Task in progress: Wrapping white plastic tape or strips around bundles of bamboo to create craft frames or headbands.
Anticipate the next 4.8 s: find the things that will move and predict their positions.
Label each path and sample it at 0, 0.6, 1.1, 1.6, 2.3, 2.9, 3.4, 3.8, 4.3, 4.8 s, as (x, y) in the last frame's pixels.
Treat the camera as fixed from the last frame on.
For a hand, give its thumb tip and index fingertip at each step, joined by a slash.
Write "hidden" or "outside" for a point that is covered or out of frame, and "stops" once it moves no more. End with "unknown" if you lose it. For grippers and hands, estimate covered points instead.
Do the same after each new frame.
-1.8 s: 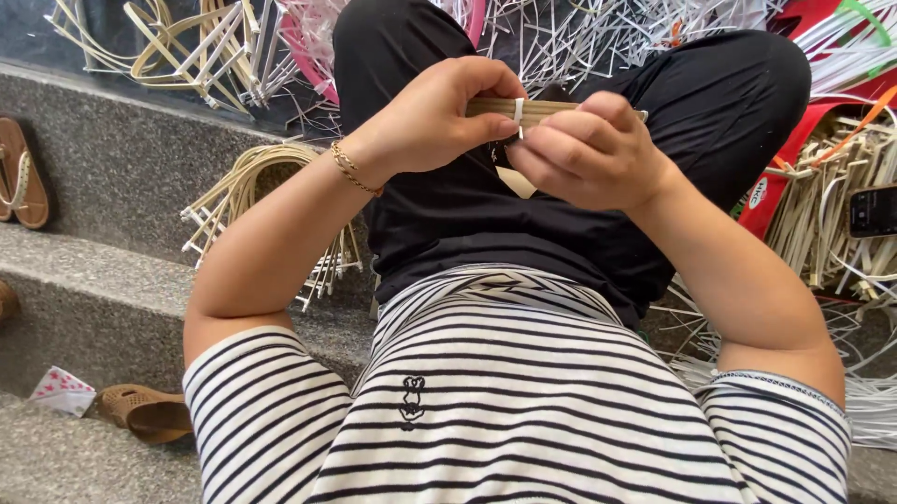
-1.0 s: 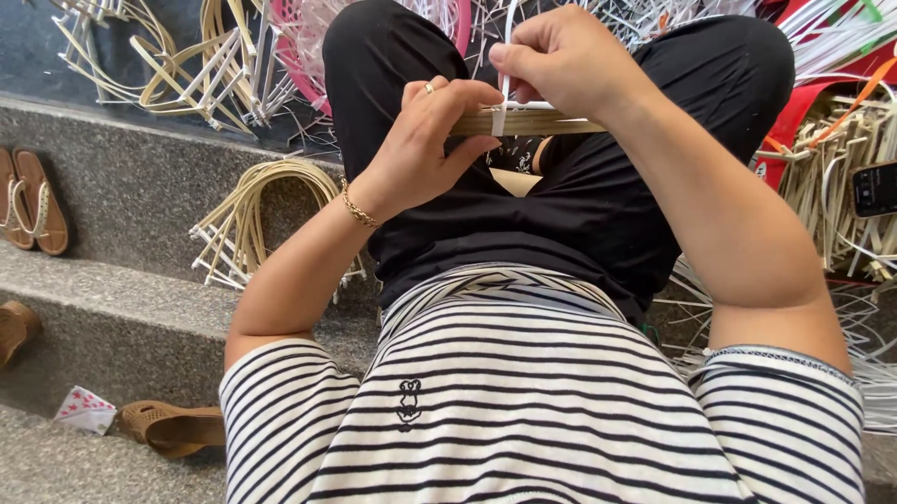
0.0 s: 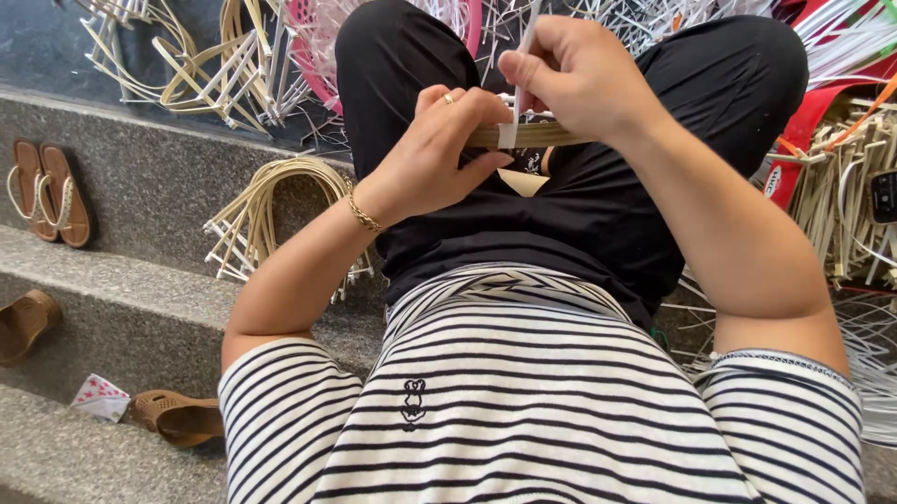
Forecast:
curved bamboo frame: (533, 134) (526, 114) (539, 140) (405, 116) (516, 109) (566, 130) (559, 123) (575, 124) stops
white plastic strip: (521, 77) (501, 139) (520, 82) (338, 43) (612, 120) (580, 85) (576, 91) (574, 96) (582, 85) (585, 86)
left hand: (503, 158)/(506, 121) (498, 129)/(500, 104) (510, 161)/(523, 114) outside (511, 109)/(526, 113) (530, 118)/(552, 125) (530, 118)/(554, 126) (538, 117)/(558, 132) stops
right hand: (505, 49)/(522, 68) (506, 153)/(498, 157) (507, 83)/(527, 100) (787, 62)/(772, 62) (631, 105)/(621, 103) (571, 96)/(578, 89) (564, 107)/(580, 102) (561, 111)/(573, 104) stops

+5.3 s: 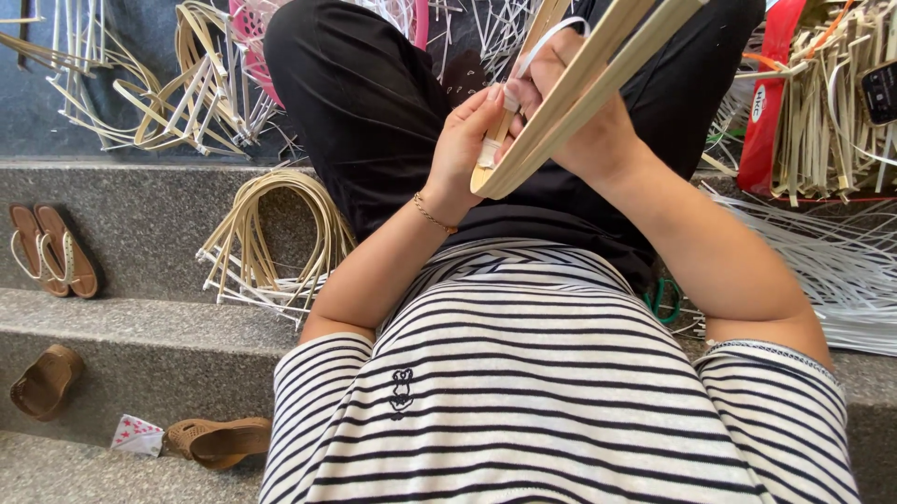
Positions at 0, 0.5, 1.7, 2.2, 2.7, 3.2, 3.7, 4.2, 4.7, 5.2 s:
curved bamboo frame: (549, 95) (530, 85) (445, 17) (475, 32) (484, 31) (489, 61) (570, 133) (601, 124) (581, 108) (564, 81)
white plastic strip: (538, 45) (509, 88) (600, 64) (597, 80) (590, 80) (618, 102) (588, 107) (638, 57) (601, 40) (596, 39)
green-handled scissors: (663, 295) (663, 295) (649, 268) (710, 300) (676, 221) (655, 259) (668, 292) stops
left hand: (497, 89)/(518, 98) (490, 93)/(513, 95) (493, 23)/(520, 22) (491, 23)/(518, 26) (491, 41)/(514, 28) (529, 52)/(558, 61) (551, 89)/(577, 98) (544, 85)/(573, 90) (540, 78)/(563, 86) (532, 76)/(554, 77)
right hand: (515, 77)/(530, 80) (514, 92)/(517, 87) (649, 293)/(675, 245) (689, 305)/(703, 271) (660, 243)/(664, 240) (654, 283)/(691, 259) (606, 152)/(595, 135) (622, 70)/(640, 61) (589, 52)/(606, 46) (576, 66)/(591, 52)

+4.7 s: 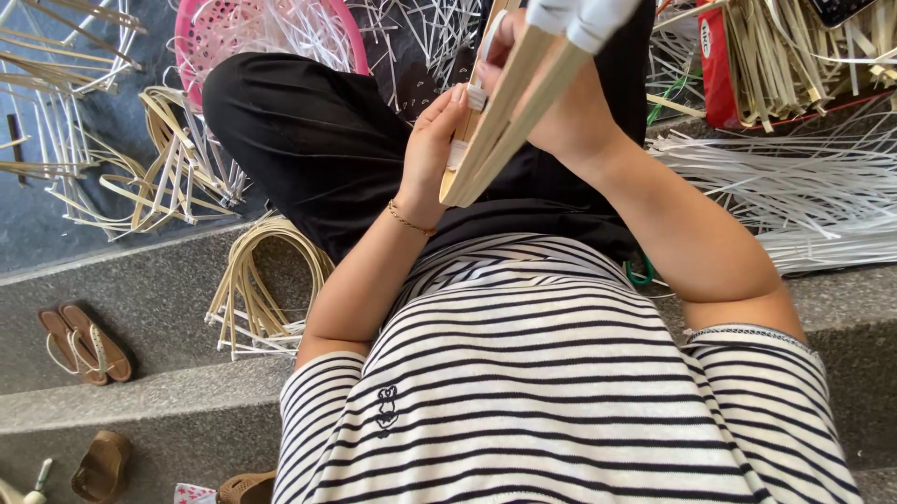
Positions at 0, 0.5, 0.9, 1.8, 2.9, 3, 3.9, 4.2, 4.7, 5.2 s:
curved bamboo frame: (507, 109) (485, 88) (500, 101) (503, 96) (425, 75) (424, 77) (308, 43) (396, 42) (407, 37) (416, 94)
white plastic strip: (488, 49) (485, 48) (483, 48) (486, 62) (475, 149) (476, 148) (333, 48) (378, 33) (393, 71) (408, 147)
white plastic strip: hidden hidden hidden hidden hidden hidden hidden hidden (729, 166) (696, 104)
left hand: (460, 92)/(484, 94) (454, 91)/(475, 87) (450, 83)/(475, 79) (451, 76)/(475, 84) (452, 72)/(484, 72) (451, 74)/(482, 71) (302, 82)/(359, 94) (376, 98)/(356, 112) (360, 63)/(357, 56) (353, 85)/(364, 75)
right hand: (480, 63)/(494, 53) (480, 75)/(488, 60) (462, 81)/(482, 74) (475, 96)/(495, 79) (487, 146)/(475, 130) (479, 174)/(469, 158) (698, 132)/(700, 122) (683, 139)/(691, 137) (689, 183)/(679, 174) (597, 83)/(575, 88)

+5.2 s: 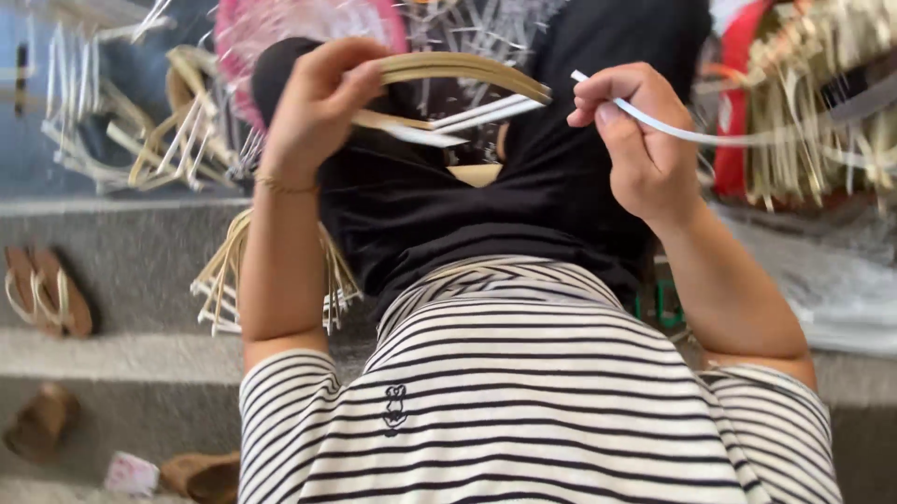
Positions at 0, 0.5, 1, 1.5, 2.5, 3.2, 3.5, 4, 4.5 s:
curved bamboo frame: (435, 87) (426, 119) (414, 131) (408, 123) (414, 126) (433, 138) (428, 136) (423, 137) (433, 135)
white plastic strip: (418, 136) (425, 174) (425, 186) (420, 177) (422, 184) (430, 201) (425, 198) (420, 202) (437, 188)
white plastic strip: (694, 136) (536, 88) (545, 191) (518, 204) (407, 154) (415, 81) (413, 80) (461, 185) (418, 75)
left hand: (376, 65)/(388, 59) (395, 108)/(397, 130) (392, 124)/(401, 126) (397, 141)/(394, 110) (405, 139)/(402, 121) (416, 164)/(399, 122) (409, 155)/(405, 123) (410, 157)/(404, 131) (419, 160)/(417, 127)
right hand: (608, 102)/(587, 104) (452, 109)/(471, 84) (415, 141)/(412, 152) (408, 154)/(408, 154) (416, 150)/(414, 151) (398, 85)/(420, 99) (418, 88)/(441, 101) (417, 167)/(418, 161) (416, 95)/(438, 115)

